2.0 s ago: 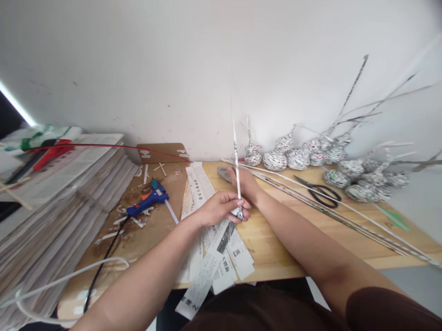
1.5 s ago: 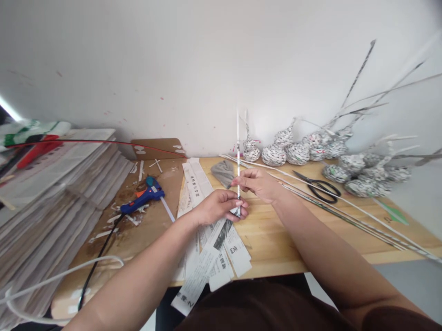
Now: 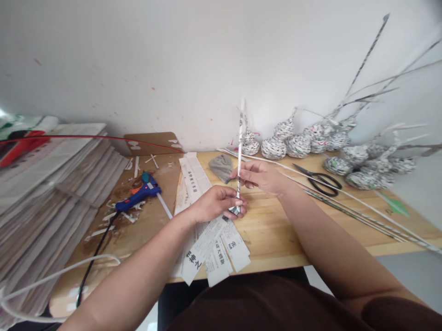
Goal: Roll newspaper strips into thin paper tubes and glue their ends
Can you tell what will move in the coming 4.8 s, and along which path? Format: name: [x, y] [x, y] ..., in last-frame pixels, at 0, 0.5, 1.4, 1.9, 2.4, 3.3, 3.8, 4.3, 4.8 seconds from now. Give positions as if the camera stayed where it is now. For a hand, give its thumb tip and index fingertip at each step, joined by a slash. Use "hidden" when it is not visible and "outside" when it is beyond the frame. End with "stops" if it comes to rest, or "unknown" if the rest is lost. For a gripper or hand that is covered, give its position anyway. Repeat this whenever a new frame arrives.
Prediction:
rolled newspaper tube: [240, 154] [239, 151] [244, 146] [243, 139] [249, 138] [255, 136] [259, 132] [265, 125] [289, 132]
left hand: [247, 203]/[247, 206] [247, 205]/[248, 208] [246, 204]/[247, 207] [247, 205]/[247, 207] [247, 206]/[248, 207] [247, 207]/[245, 207] [247, 207]/[246, 207] [246, 205]/[245, 205] [232, 188]/[230, 186]
right hand: [236, 175]/[234, 179] [234, 181]/[237, 182] [236, 177]/[235, 178] [237, 180]/[238, 180] [238, 183]/[236, 183] [240, 180]/[237, 179] [243, 179]/[239, 178] [243, 178]/[243, 177] [243, 169]/[244, 168]

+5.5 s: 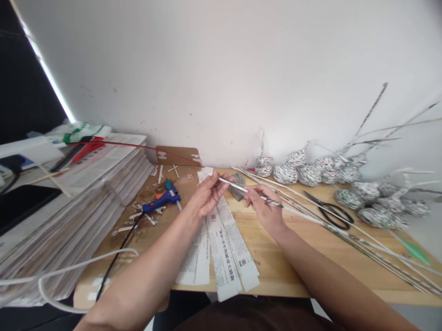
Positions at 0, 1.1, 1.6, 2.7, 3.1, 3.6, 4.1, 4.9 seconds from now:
rolled newspaper tube: [271, 201] [257, 237] [254, 238] stops
left hand: [219, 172]/[220, 176] [195, 164]/[202, 172] [197, 165]/[203, 173] [207, 168]/[212, 174] [212, 170]/[215, 175] [213, 171]/[217, 174] [216, 173]/[220, 174] [216, 173]/[220, 173]
right hand: [249, 191]/[245, 190] [257, 231]/[255, 244] [253, 234]/[252, 251] [235, 209]/[234, 220] [233, 204]/[230, 215] [228, 204]/[229, 210] [228, 197]/[226, 206] [230, 197]/[227, 209]

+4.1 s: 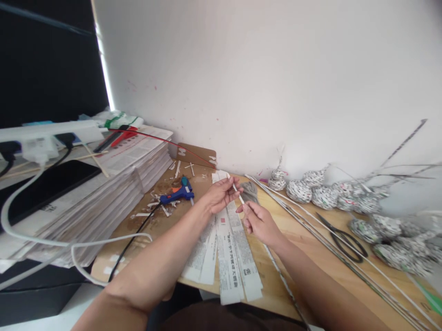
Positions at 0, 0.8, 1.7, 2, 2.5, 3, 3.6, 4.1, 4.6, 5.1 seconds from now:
left hand: [234, 179]/[237, 180] [233, 179]/[238, 179] [232, 176]/[236, 180] [235, 181]/[239, 179] [233, 179]/[236, 177] [229, 177]/[232, 174] [232, 179]/[235, 177] [232, 181]/[235, 179] [225, 175]/[227, 173] [223, 175]/[225, 173]
right hand: [244, 204]/[239, 212] [245, 204]/[240, 216] [241, 202]/[239, 213] [242, 202]/[239, 212] [243, 207]/[240, 216] [258, 229]/[256, 245] [248, 204]/[239, 214] [240, 200]/[238, 211] [278, 226]/[286, 245] [281, 251]/[274, 261]

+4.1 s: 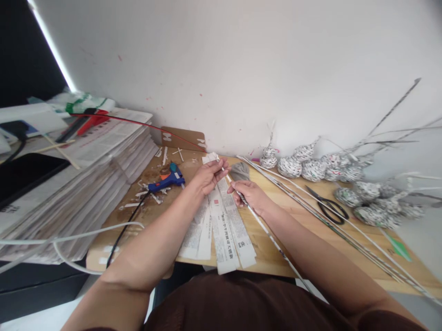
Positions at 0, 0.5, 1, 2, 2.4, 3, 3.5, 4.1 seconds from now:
left hand: [222, 162]/[225, 160] [215, 157]/[216, 155] [212, 157]/[214, 155] [214, 157]/[217, 154] [215, 157]/[217, 154] [213, 156]/[215, 153] [209, 155]/[211, 152] [208, 155]/[211, 152]
right hand: [231, 181]/[229, 191] [269, 201]/[277, 217] [271, 224]/[265, 233] [252, 213]/[250, 227] [245, 204]/[240, 215] [245, 206]/[243, 215] [258, 222]/[257, 232] [272, 230]/[268, 246]

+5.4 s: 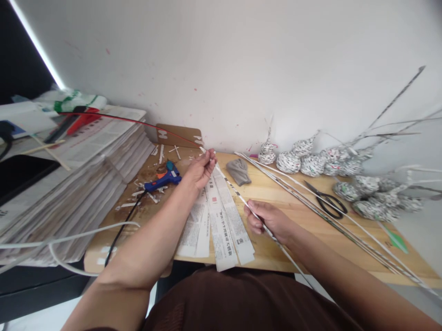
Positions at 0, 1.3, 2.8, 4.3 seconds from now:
left hand: [209, 153]/[212, 151] [214, 155]/[216, 154] [210, 154]/[213, 152] [218, 157]/[221, 156]
right hand: [249, 202]/[248, 217] [233, 188]/[233, 202] [237, 193]/[234, 206] [226, 175]/[227, 186]

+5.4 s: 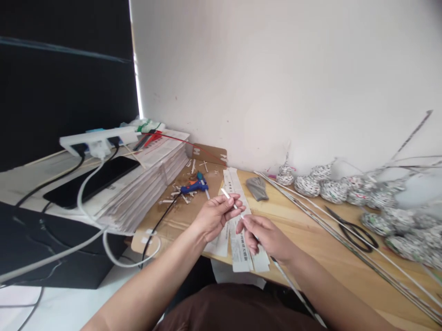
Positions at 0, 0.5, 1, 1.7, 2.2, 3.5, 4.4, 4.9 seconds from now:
rolled newspaper tube: [274, 260] [262, 266] [249, 263] [230, 253] [217, 248] [214, 239] [220, 235] [219, 236]
blue hot glue gun: [197, 185] [197, 185] [197, 185] [197, 185] [197, 185] [232, 180] [238, 194] [237, 196]
left hand: [236, 200]/[238, 197] [224, 204]/[226, 200] [216, 208]/[218, 204] [209, 211]/[213, 208] [196, 210]/[196, 210] [189, 202]/[188, 198] [201, 197]/[198, 195] [200, 197]/[197, 195]
right hand: [245, 217]/[243, 232] [232, 224]/[234, 238] [223, 222]/[222, 236] [203, 207]/[204, 208] [195, 196]/[195, 201] [223, 206]/[225, 195] [225, 210]/[226, 212] [229, 211]/[226, 212]

